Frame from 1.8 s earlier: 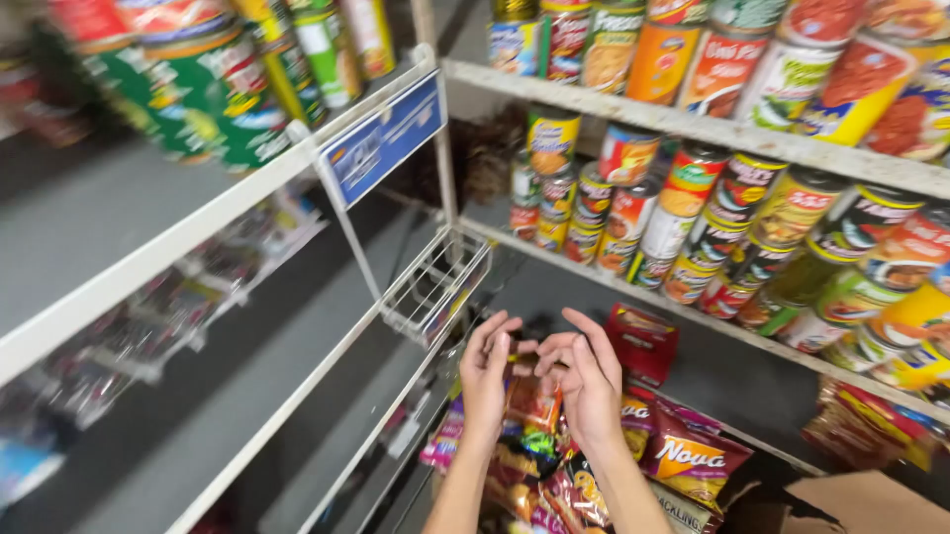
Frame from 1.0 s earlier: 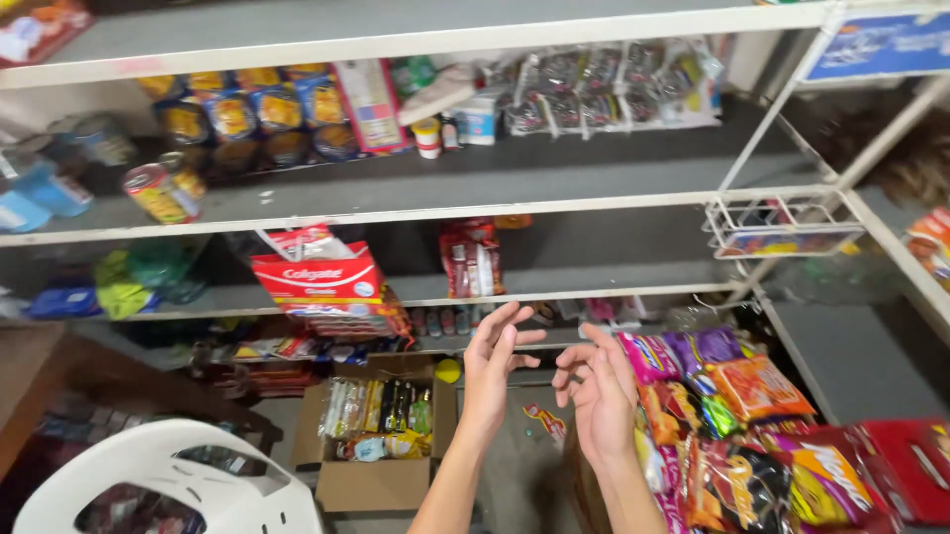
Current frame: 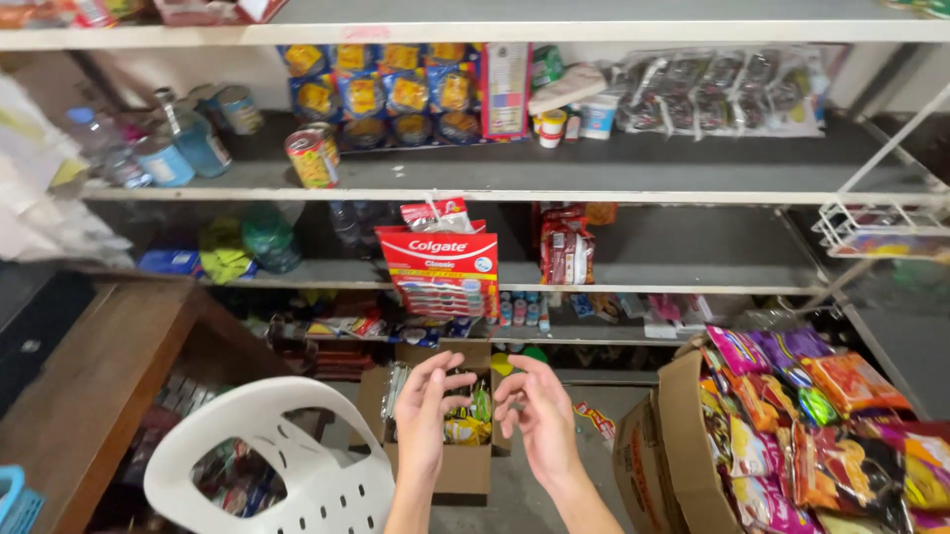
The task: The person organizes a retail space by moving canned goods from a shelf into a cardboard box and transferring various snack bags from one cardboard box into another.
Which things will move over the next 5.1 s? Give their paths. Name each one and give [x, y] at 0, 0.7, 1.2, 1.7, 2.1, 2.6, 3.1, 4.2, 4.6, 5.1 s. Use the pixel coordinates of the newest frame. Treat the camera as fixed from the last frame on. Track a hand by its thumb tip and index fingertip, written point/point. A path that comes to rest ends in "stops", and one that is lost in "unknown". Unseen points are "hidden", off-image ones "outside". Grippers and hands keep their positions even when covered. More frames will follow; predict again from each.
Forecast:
wide Lucky 7 can with blue top band: [325, 144] [325, 144] [325, 144] [325, 144] [325, 144] [325, 144] [338, 126] [384, 149] [433, 192] [627, 296]
left hand: [438, 371]/[449, 355] [441, 316]/[452, 312] [454, 229]/[461, 228] [388, 190]/[394, 185] [292, 135]/[298, 129] [287, 120]/[303, 129] [294, 111]/[305, 114] [360, 133]/[344, 103] [420, 172]/[411, 145] [601, 262]/[617, 241]
right hand: [534, 374]/[510, 361] [529, 306]/[506, 300] [535, 214]/[514, 214] [467, 200]/[451, 198] [370, 154]/[360, 152] [355, 124]/[358, 126] [345, 119]/[349, 125] [365, 160]/[392, 125] [416, 209]/[427, 168] [607, 318]/[646, 279]

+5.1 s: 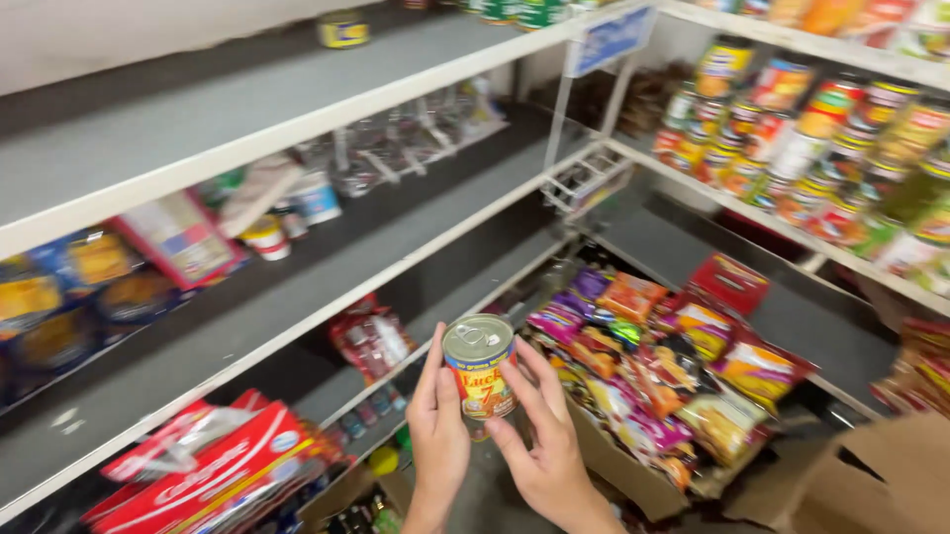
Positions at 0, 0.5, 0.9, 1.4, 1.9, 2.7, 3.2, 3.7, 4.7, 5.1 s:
wide Lucky 7 can with blue top band: [481, 368] [743, 375] [814, 330] [845, 218] outside outside outside outside outside outside
left hand: [445, 368]/[441, 330] [734, 377]/[711, 328] [824, 352]/[790, 283] [816, 257]/[819, 176] [899, 107]/[931, 16] outside outside outside outside outside
right hand: [491, 422]/[500, 364] [746, 422]/[789, 374] [802, 377]/[859, 336] [835, 258]/[905, 215] [943, 112]/outside outside outside outside outside outside

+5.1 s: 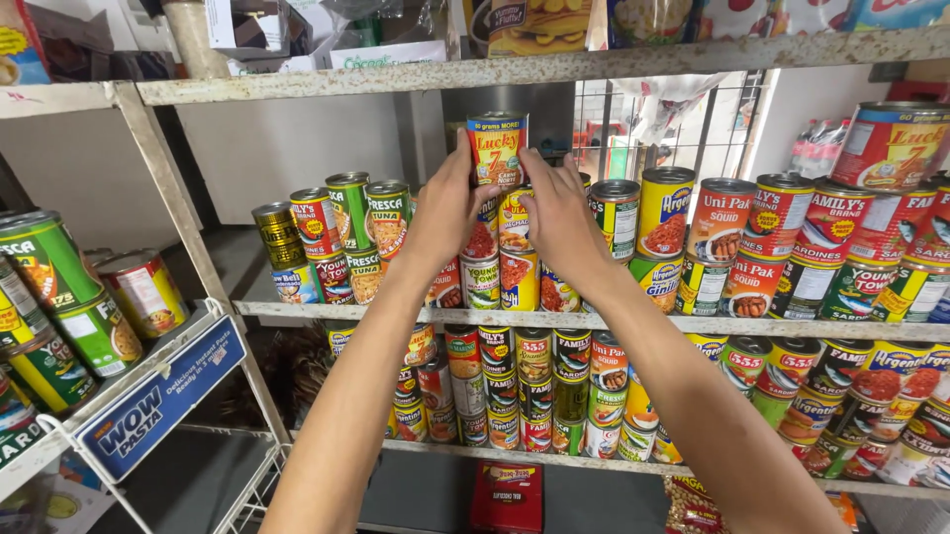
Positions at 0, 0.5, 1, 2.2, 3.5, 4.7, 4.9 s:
left hand: [496, 188]/[463, 124] [492, 185]/[463, 123] [488, 188]/[464, 132] outside outside outside outside
right hand: [526, 200]/[525, 151] [523, 204]/[521, 155] [525, 221]/[523, 168] outside outside outside outside

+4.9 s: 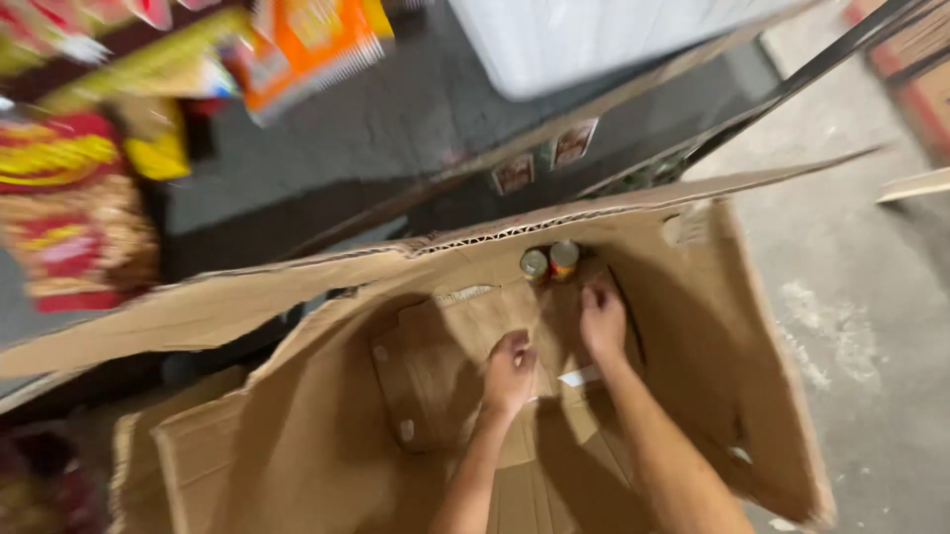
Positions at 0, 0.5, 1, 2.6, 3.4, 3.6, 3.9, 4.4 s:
slim red and yellow Lucky 7 can: [563, 260] [556, 279] [549, 298] outside outside outside hidden hidden
Family's Brand sardines can: [534, 266] [525, 289] [517, 311] outside hidden hidden hidden hidden
left hand: [532, 349]/[526, 333] [525, 321]/[508, 302] [532, 321]/[510, 300] [464, 527]/[578, 517] outside unknown
right hand: [588, 289]/[592, 282] [558, 284]/[569, 268] [539, 310]/[558, 281] [844, 485]/[695, 514] unknown

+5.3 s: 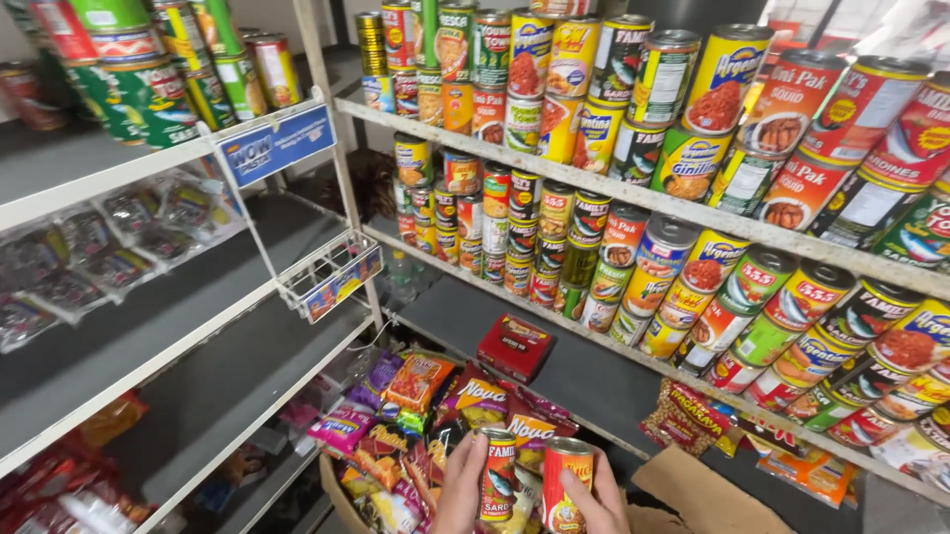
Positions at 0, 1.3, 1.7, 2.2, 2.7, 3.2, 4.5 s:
slim red and yellow Lucky 7 can: [567, 487] [728, 234] [888, 92] [920, 7] [903, 8] outside outside
Family's Brand sardines can: [496, 475] [588, 366] [600, 367] [591, 354] [582, 350] [594, 333] [741, 210]
left hand: [479, 436]/[501, 430] [606, 352]/[616, 337] [616, 353]/[624, 338] [605, 338]/[611, 324] [594, 334]/[599, 317] [607, 318]/[613, 305] [736, 230]/[710, 174]
right hand: [567, 472]/[566, 445] [704, 270]/[762, 215] [854, 119]/[939, 66] [893, 9]/outside outside [871, 36]/outside [727, 245]/[784, 196]

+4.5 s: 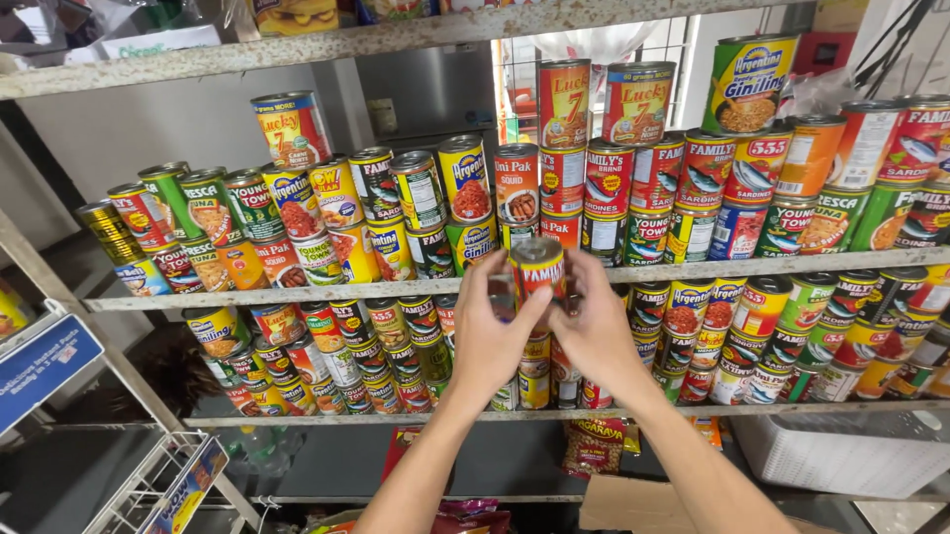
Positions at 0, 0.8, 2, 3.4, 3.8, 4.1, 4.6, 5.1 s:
Family's Brand sardines can: [539, 279] [495, 116] [501, 99] [526, 97] hidden hidden hidden hidden
left hand: [544, 295]/[504, 254] [492, 122]/[464, 94] [497, 99]/[482, 61] [487, 310]/[475, 273] [445, 491]/[441, 469] outside outside outside
right hand: [545, 306]/[567, 250] [529, 167]/[524, 93] [536, 140]/[527, 88] [570, 319]/[578, 284] [538, 476]/[529, 476] outside outside outside

